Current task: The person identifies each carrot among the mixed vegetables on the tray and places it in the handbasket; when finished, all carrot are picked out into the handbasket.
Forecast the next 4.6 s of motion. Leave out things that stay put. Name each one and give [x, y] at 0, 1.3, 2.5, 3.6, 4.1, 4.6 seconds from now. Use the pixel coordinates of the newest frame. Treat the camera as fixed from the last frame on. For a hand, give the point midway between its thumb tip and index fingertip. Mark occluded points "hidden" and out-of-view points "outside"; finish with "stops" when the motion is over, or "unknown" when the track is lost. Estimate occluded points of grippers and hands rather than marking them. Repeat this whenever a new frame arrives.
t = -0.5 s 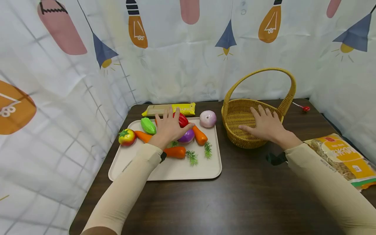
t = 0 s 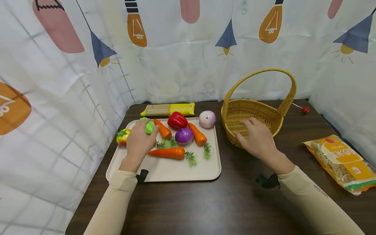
orange carrot with green leaves: [198, 135] [198, 135] [198, 133] [203, 118] [211, 111] [238, 109]
left hand: [147, 122] [108, 150] stops
right hand: [233, 130] [200, 135] [194, 137] [202, 121] [215, 113] [249, 109]

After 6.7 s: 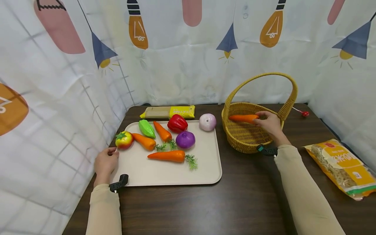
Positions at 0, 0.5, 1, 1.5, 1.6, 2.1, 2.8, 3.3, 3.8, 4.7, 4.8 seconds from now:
right hand: [251, 117] [255, 115] [256, 114] [240, 119] [234, 121] [207, 130] [182, 138] [173, 146] [169, 154] stops

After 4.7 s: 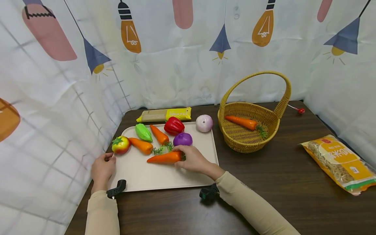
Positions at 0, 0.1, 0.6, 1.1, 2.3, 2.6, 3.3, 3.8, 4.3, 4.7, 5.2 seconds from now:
orange carrot with green leaves: [166, 158] [167, 157] [168, 149] [176, 138] [208, 118] [215, 117] [229, 113] [239, 110] [248, 113] stops
right hand: [167, 159] [167, 157] [171, 147] [180, 134] [215, 115] [223, 113] [239, 111] [250, 108] [258, 111] [262, 112] [257, 112]

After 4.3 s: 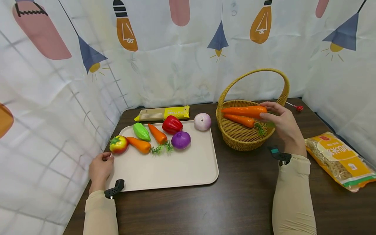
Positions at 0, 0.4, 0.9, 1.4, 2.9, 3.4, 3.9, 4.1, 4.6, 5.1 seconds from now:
orange carrot with green leaves: [246, 111] [249, 111] [247, 112] [244, 111] [238, 118] [238, 119] [240, 125] stops
right hand: [257, 109] [260, 110] [256, 110] [251, 110] [242, 116] [242, 115] [245, 113] [245, 112] [244, 104] [233, 102]

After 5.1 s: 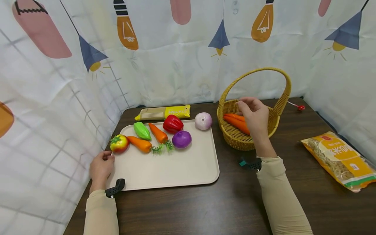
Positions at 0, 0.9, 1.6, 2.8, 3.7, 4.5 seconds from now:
right hand: [234, 101] [185, 128] [156, 139] [151, 135] [153, 137] [154, 134]

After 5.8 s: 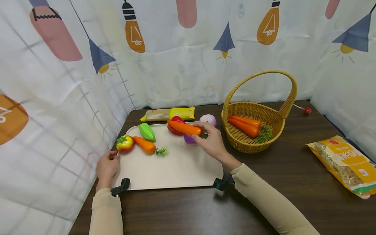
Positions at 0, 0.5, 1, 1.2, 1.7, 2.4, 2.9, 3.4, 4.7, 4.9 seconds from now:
orange carrot with green leaves: [186, 128] [196, 130] [207, 122] [210, 120] [219, 119] [238, 115] [250, 117] [257, 116] [244, 121] [243, 122]
right hand: [187, 131] [198, 132] [211, 124] [215, 121] [226, 118] [247, 113] [261, 113] [268, 112] [248, 118] [246, 120]

